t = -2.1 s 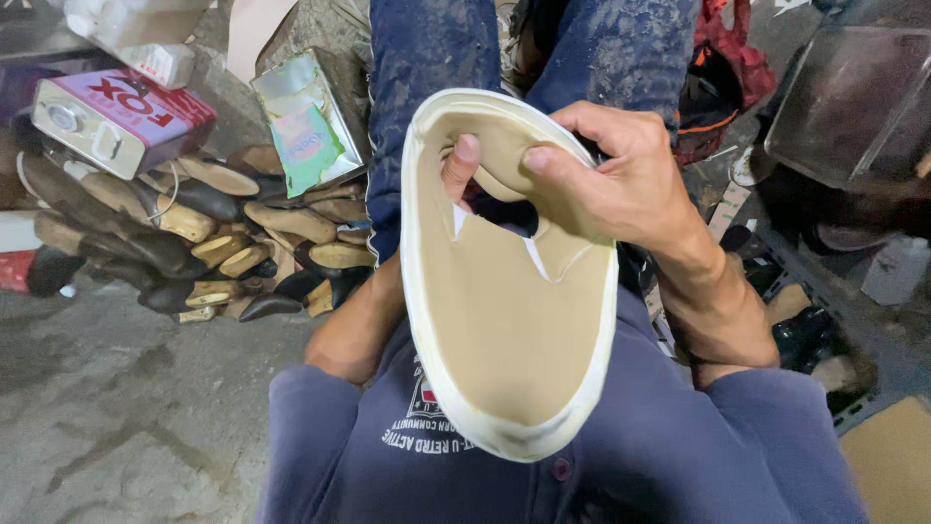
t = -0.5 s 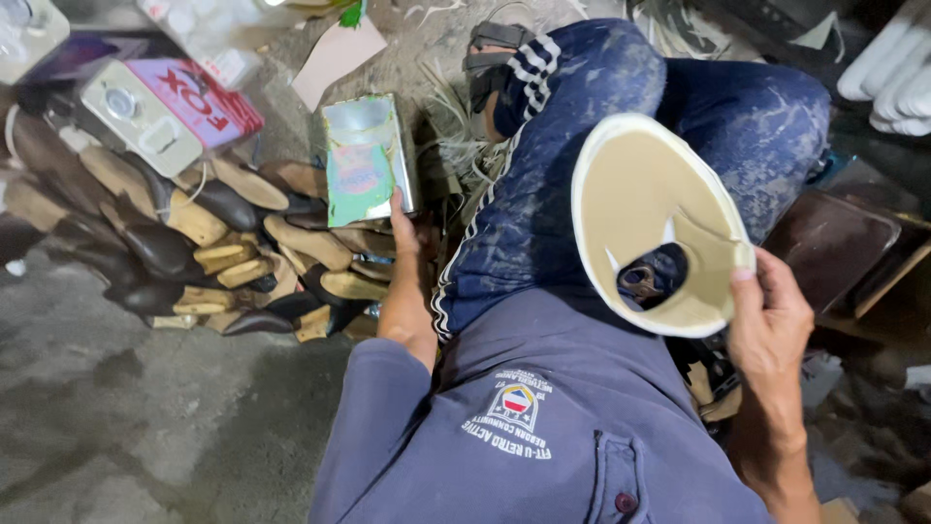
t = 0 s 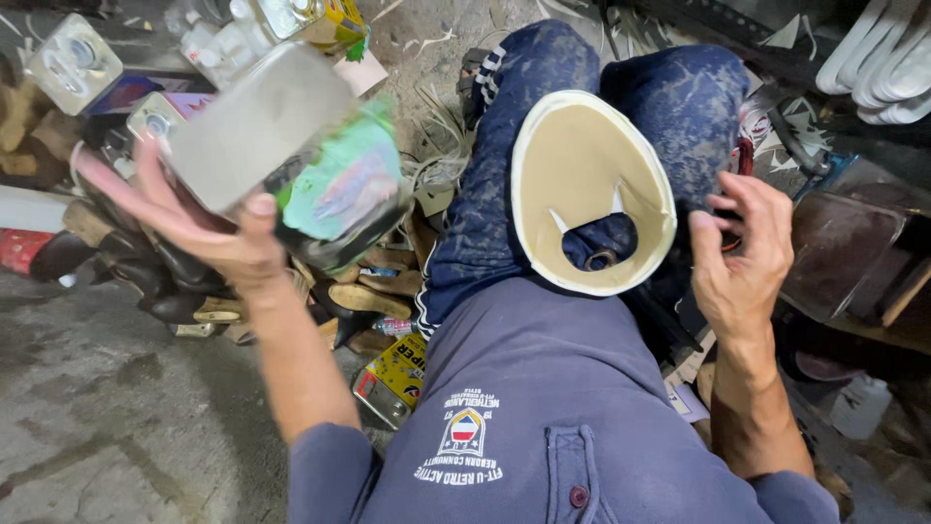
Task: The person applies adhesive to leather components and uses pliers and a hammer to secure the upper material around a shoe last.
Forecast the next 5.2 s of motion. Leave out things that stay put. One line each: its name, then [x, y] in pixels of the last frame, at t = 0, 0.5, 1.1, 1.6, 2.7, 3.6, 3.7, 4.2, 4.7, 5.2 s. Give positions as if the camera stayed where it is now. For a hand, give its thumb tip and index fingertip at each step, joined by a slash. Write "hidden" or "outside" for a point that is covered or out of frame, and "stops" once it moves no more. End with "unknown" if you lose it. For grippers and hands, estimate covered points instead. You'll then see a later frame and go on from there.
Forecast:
light blue shoe upper with beige lining: [592, 194] [592, 194] [592, 194] [592, 194] [592, 194] [592, 194] [592, 194] [592, 194] [590, 173] [591, 223]
rectangular silver metal tin: [291, 153] [720, 167] [650, 148] [629, 161] [605, 149] [518, 131] [477, 121] [393, 118] [372, 146] [375, 145]
green plastic Sedaap wrapper: [346, 178] [791, 161] [759, 130] [648, 128] [695, 153] [592, 105] [531, 87] [406, 80] [372, 126] [378, 124]
left hand: [259, 206]/[88, 179] [767, 112]/outside [699, 175]/[713, 70] [631, 125]/[645, 120] [658, 211]/[700, 111] [406, 126]/[377, 72] [344, 135]/[321, 111] [348, 153]/[345, 158] [368, 168]/[372, 184] [572, 143]/[584, 156]
right hand: [707, 210]/[724, 177] [774, 224]/[691, 208] [809, 145]/[753, 171] [654, 216]/[706, 182] unknown

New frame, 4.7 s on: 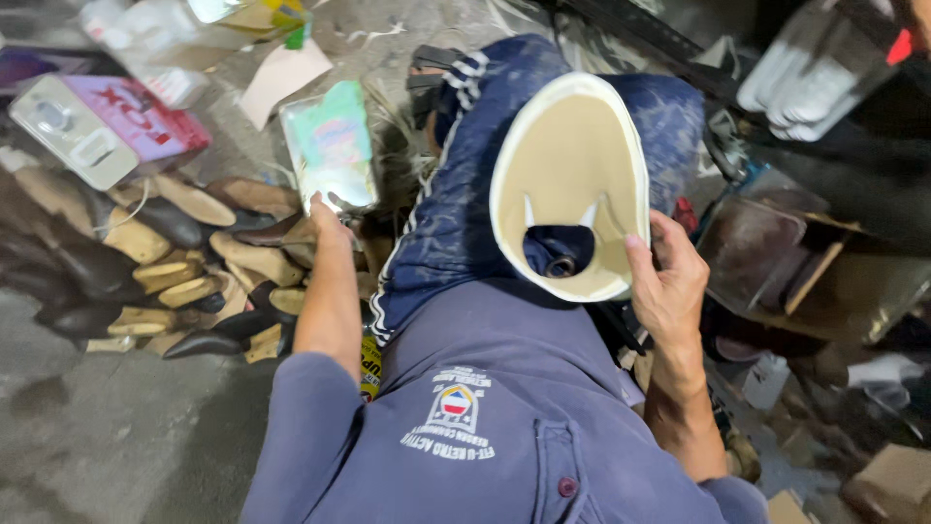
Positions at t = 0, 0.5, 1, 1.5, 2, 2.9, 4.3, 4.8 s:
light blue shoe upper with beige lining: [570, 189] [584, 245] [637, 290] [624, 234] [615, 210] [625, 224] [635, 212] [636, 204]
left hand: [327, 173]/[329, 189] [564, 165]/[574, 177] [637, 228]/[628, 257] [595, 156]/[598, 178] [577, 202]/[583, 188] [590, 212]/[604, 196] [616, 182]/[605, 195] [603, 172]/[587, 192]
right hand: [633, 239]/[643, 214] [631, 272]/[660, 238] [669, 246]/[669, 241] [602, 307]/[592, 300] [675, 276]/[674, 251] [685, 183]/[694, 171] [679, 190]/[688, 177] [673, 225]/[678, 223]

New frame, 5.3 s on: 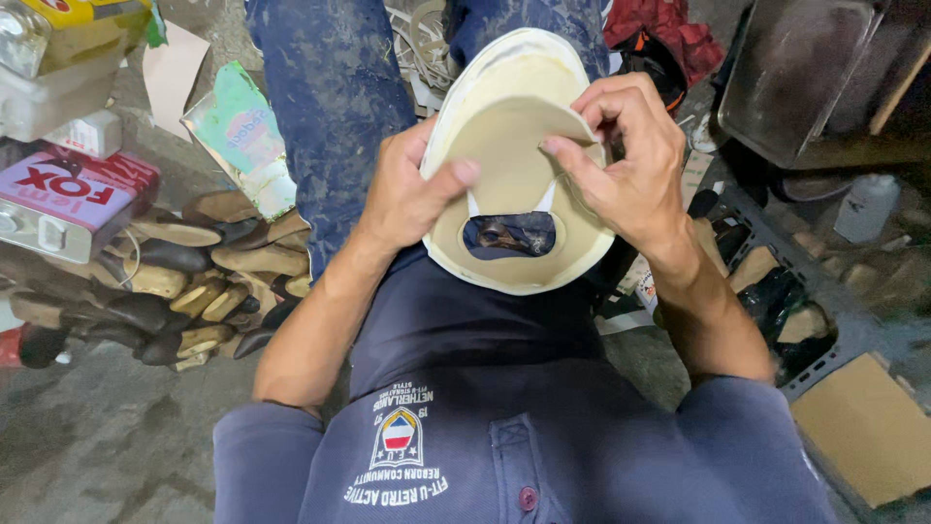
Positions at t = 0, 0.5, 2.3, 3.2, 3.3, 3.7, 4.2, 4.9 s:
light blue shoe upper with beige lining: [516, 163] [526, 221] [315, 162] [387, 171] [445, 149] [416, 117] [397, 110] [382, 78]
wooden shoe last with insole: hidden hidden hidden hidden [588, 155] [521, 114] [490, 109] [485, 83]
left hand: [467, 153]/[476, 154] [506, 212]/[500, 192] [362, 258]/[393, 226] [486, 292]/[470, 239] [408, 248]/[375, 177] [296, 110]/[295, 96] [270, 125]/[277, 124] [239, 91]/[243, 104]
right hand: [548, 134]/[591, 126] [567, 182]/[590, 153] unknown

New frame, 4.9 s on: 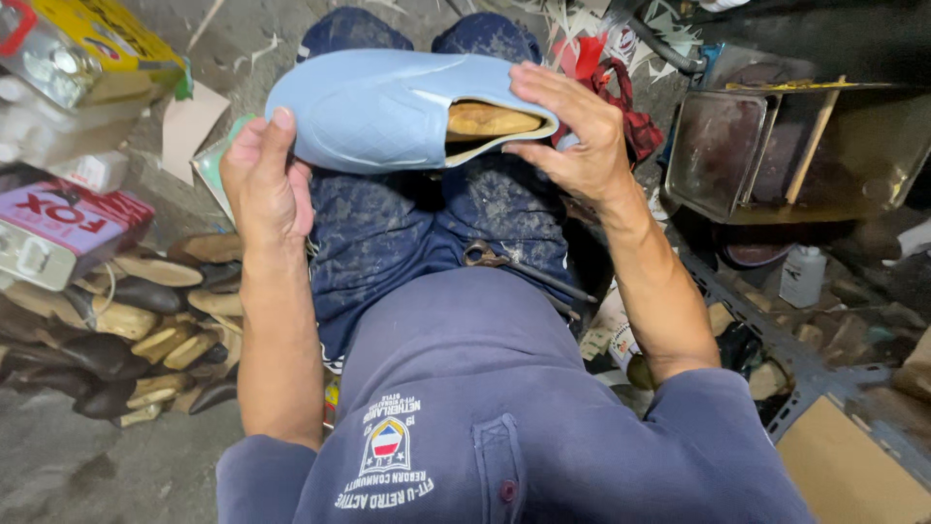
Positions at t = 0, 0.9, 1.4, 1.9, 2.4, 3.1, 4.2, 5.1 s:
light blue shoe upper with beige lining: [400, 111] [400, 114] [396, 116] [396, 116] [408, 113] [406, 110] [465, 128] [553, 227]
wooden shoe last with insole: [480, 119] [484, 120] [485, 122] [488, 122] [499, 120] [484, 126] [528, 102] [539, 247]
left hand: [282, 115]/[280, 129] [284, 112]/[289, 132] [281, 115]/[291, 132] [283, 112]/[298, 116] [293, 100]/[306, 113] [280, 111]/[287, 132] [323, 164]/[333, 183] [545, 229]/[570, 173]
right hand: [499, 150]/[516, 86] [504, 145]/[508, 83] [501, 146]/[508, 88] [510, 142]/[515, 85] [510, 148]/[520, 89] [554, 107]/[538, 94] [324, 170]/[310, 151] [533, 210]/[527, 162]

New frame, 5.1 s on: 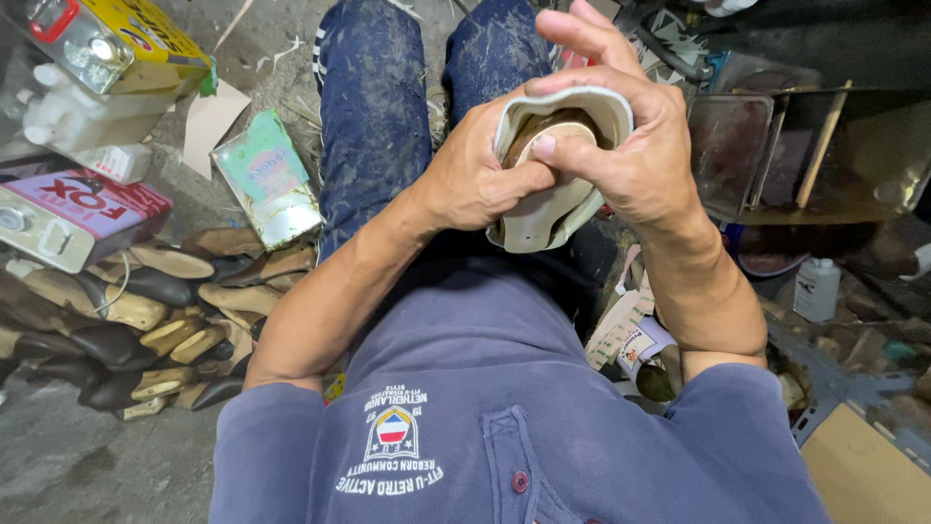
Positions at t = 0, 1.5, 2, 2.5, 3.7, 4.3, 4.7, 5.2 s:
light blue shoe upper with beige lining: [560, 160] [289, 99] [359, 112] [415, 189] [382, 96] [333, 83] [310, 40] [332, 87]
wooden shoe last with insole: [545, 182] [304, 99] [356, 113] [407, 264] [338, 180] [273, 155] [257, 112] [284, 104]
black-handled lasting pliers: hidden [526, 242] [550, 208] [534, 263] [491, 194] [428, 157] [410, 129] [440, 179]
left hand: [551, 166]/[577, 108] [298, 160]/[256, 97] [375, 118]/[339, 62] [429, 257]/[463, 155] [352, 161]/[379, 49] [288, 144]/[282, 18] [282, 94]/outside [302, 141]/[277, 29]
right hand: [539, 136]/[534, 86] [550, 253]/[560, 242] [536, 244]/[521, 236] [542, 314]/[509, 264] [492, 245]/[476, 236] [416, 181]/[418, 177] [400, 162]/[398, 144] [421, 197]/[439, 228]

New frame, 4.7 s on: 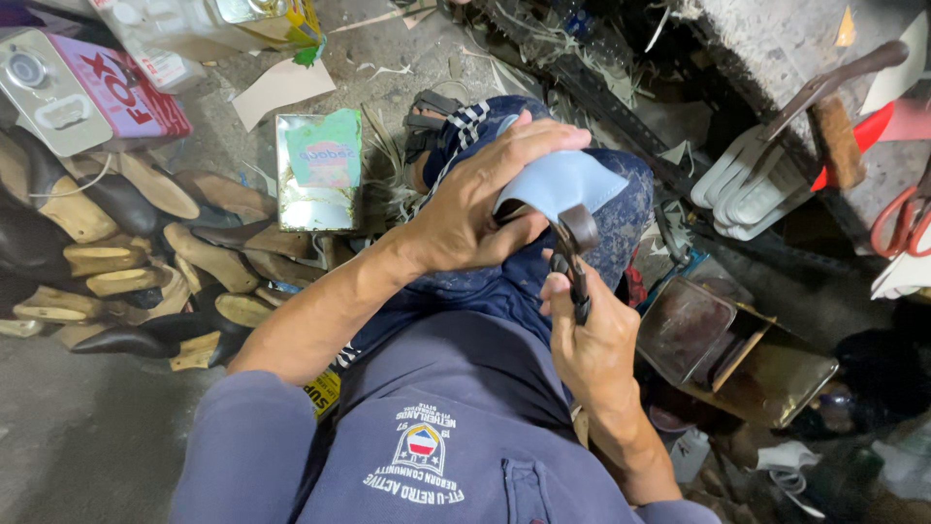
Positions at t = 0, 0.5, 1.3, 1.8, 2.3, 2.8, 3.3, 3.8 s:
light blue shoe upper with beige lining: [560, 178] [555, 214] [562, 283] [566, 294] [586, 258] [556, 250] [566, 245] [567, 244]
wooden shoe last with insole: [509, 213] [524, 213] [545, 213] [561, 225] [572, 268] [546, 255] [560, 252] [562, 251]
black-handled lasting pliers: [573, 259] [566, 299] [583, 355] stops
cobbler's hammer with wooden handle: [832, 119] [832, 119] hidden hidden [737, 254] [666, 258] [676, 227] [763, 306]
left hand: [546, 218]/[573, 143] [556, 264]/[575, 181] [585, 351]/[582, 284] [573, 387]/[585, 366] [613, 223]/[601, 173] [582, 193]/[591, 157] [590, 194]/[604, 163] [587, 196]/[605, 162]
right hand: [561, 282]/[550, 259] [553, 309]/[543, 333] [659, 311]/[663, 282] unknown

